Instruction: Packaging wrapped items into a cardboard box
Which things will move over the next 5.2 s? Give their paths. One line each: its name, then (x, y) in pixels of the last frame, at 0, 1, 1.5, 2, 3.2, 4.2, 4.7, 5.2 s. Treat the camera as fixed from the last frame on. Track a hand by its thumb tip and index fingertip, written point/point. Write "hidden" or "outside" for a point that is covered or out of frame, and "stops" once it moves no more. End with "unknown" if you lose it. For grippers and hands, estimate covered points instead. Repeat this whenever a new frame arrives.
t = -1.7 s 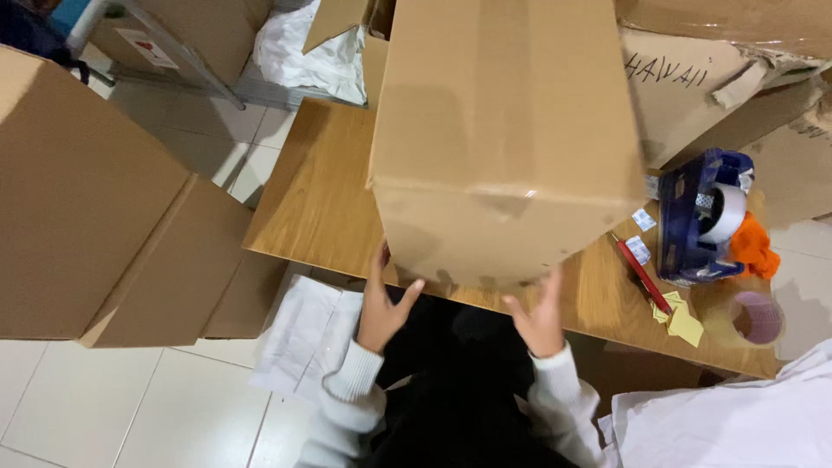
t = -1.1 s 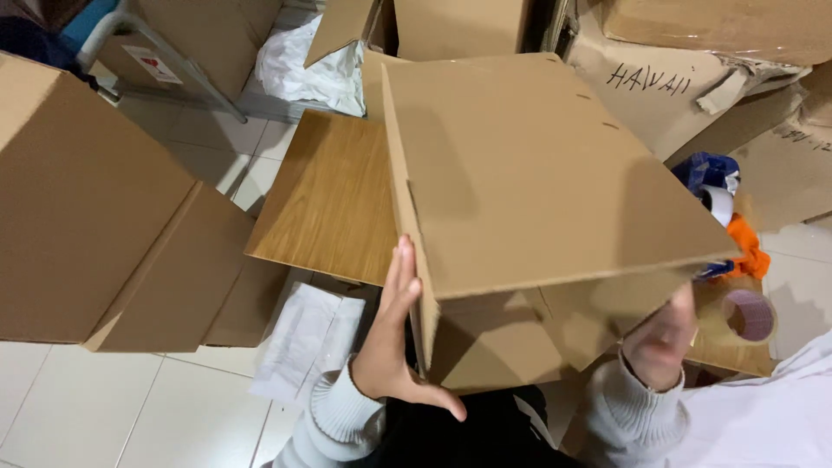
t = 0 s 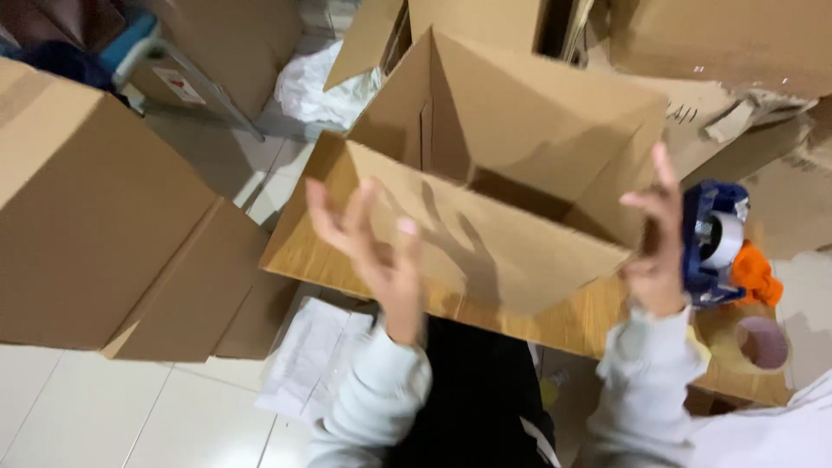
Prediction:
left hand: (407, 218)/(374, 185) (386, 111)/(389, 124) (340, 134)/(351, 137) (338, 184)/(338, 173) (427, 249)/(469, 167) (432, 266)/(450, 236) (425, 274)/(457, 243) (430, 276)/(456, 234)
right hand: (628, 273)/(621, 199) (669, 123)/(647, 134) (697, 137)/(670, 136) (697, 188)/(629, 201) (568, 244)/(564, 188) (564, 283)/(536, 244) (547, 280)/(530, 245) (552, 270)/(532, 235)

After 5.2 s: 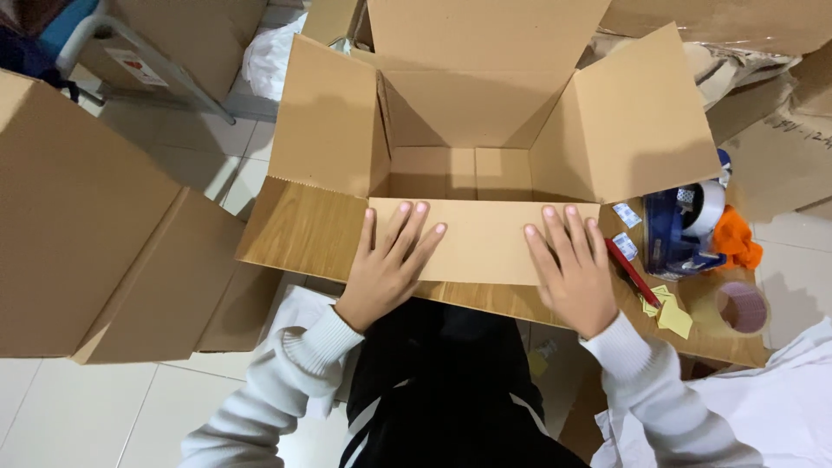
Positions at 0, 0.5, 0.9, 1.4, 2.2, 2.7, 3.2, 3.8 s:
white paper-wrapped package: (299, 312) (299, 312) (299, 312) (233, 378) (248, 377) (259, 379) (114, 371) (498, 130)
left hand: (419, 272)/(445, 229) (268, 304)/(213, 269) (228, 422)/(220, 420) (283, 410)/(280, 414) (278, 395)/(277, 407) (265, 419)/(275, 427) (162, 433)/(155, 433) (317, 116)/(318, 103)
right hand: (546, 260)/(525, 227) (512, 319)/(538, 228) (323, 311)/(311, 300) (320, 336)/(312, 313) (318, 313)/(331, 297) (322, 330)/(337, 314) (326, 324)/(333, 295) (632, 186)/(658, 119)

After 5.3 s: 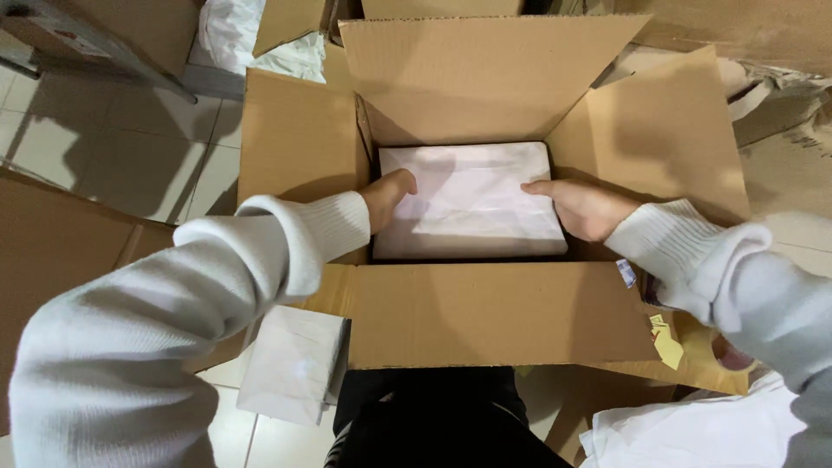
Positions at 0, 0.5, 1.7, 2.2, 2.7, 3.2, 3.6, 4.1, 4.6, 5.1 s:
white paper-wrapped package: (468, 200) (470, 206) (472, 221) (466, 216) (459, 197) stops
white paper-wrapped package: (293, 364) (293, 364) (293, 364) (293, 364) (293, 364) (293, 364) (293, 364) (272, 383) (271, 379) (278, 385)
left hand: (426, 189)/(399, 188) (443, 198)/(429, 202) (472, 223)/(467, 186) (439, 255)/(444, 225) (471, 226)/(461, 216) outside/(297, 402) (224, 433)/(221, 422) (282, 424)/(266, 434) (281, 422)/(264, 433) (268, 432)/(263, 450)
right hand: (506, 189)/(511, 200) (505, 196)/(511, 203) (488, 227)/(495, 187) (528, 225)/(525, 209) (512, 223)/(515, 205) (708, 334)/(674, 253) outside/(313, 466) (317, 374)/(305, 363) (315, 366)/(307, 327) (308, 368)/(311, 323)

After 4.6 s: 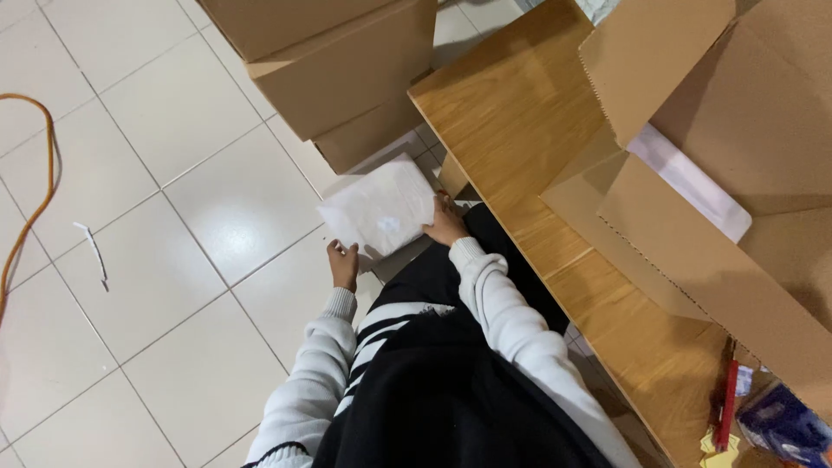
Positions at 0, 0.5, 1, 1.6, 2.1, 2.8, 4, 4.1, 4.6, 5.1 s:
white paper-wrapped package: (378, 208) (382, 216) (382, 230) (386, 220) (371, 214) (430, 180) outside outside outside outside
left hand: (358, 244)/(335, 242) (346, 241)/(326, 252) (342, 247)/(339, 253) (338, 237)/(337, 242) (316, 242)/(318, 241) (274, 163)/(310, 171) outside outside outside outside
right hand: (421, 227)/(435, 195) (420, 222)/(443, 195) (429, 222)/(437, 215) (442, 216)/(450, 200) (426, 223)/(430, 187) (538, 268)/(567, 192) outside outside outside outside

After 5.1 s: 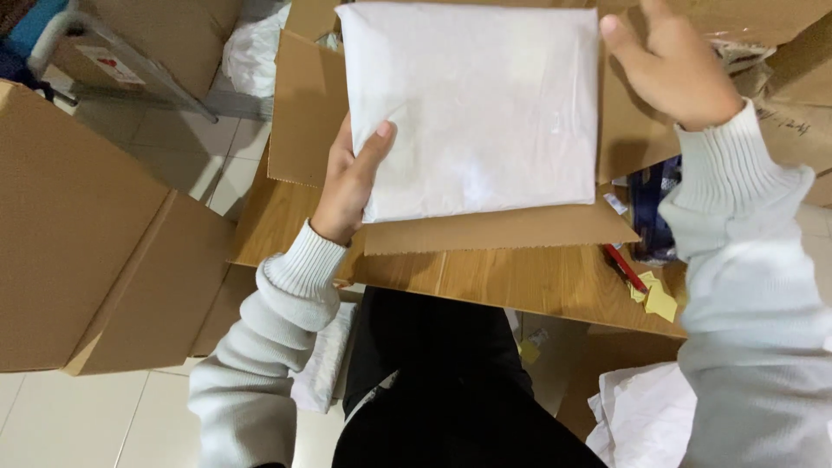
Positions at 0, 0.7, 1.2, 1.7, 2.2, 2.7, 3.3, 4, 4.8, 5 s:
white paper-wrapped package: (472, 110) (448, 106) (485, 101) (490, 119) (468, 144) (464, 153) (461, 156) (468, 162) (463, 167) (463, 167)
left hand: (386, 126)/(385, 94) (359, 132)/(352, 101) (391, 83)/(409, 89) (418, 123)/(421, 134) (435, 131)/(412, 141) (431, 149)/(411, 151) (441, 153)/(427, 149) (445, 192)/(434, 176) (360, 179)/(369, 152) (132, 322)/(153, 303)
right hand: (606, 20)/outside outside/(595, 16) (564, 85)/(558, 71) (546, 93)/(554, 73) (517, 139)/(527, 122) (499, 154)/(524, 136) (501, 156)/(520, 142) (516, 181)/(499, 161) (531, 102)/(516, 87) (556, 207)/(533, 179)

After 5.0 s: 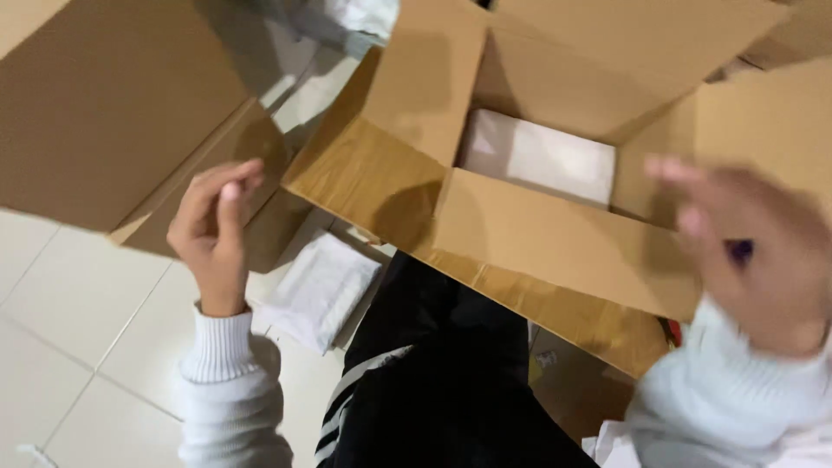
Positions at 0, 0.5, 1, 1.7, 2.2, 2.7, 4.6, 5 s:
white paper-wrapped package: (318, 291) (318, 291) (313, 292) (304, 291) (309, 299) (303, 300) (619, 220) (720, 53)
left hand: (236, 187)/(255, 177) (264, 336)/(267, 333) (304, 335)/(293, 341) (290, 334)/(279, 336) (269, 332)/(275, 344) (253, 342)/(262, 342) (463, 194)/(477, 114) outside
right hand: (677, 208)/(658, 175) (350, 348)/(339, 338) (336, 289)/(339, 266) (328, 287)/(333, 254) (331, 269)/(346, 253) (333, 269)/(338, 264) (782, 358)/(772, 332) outside

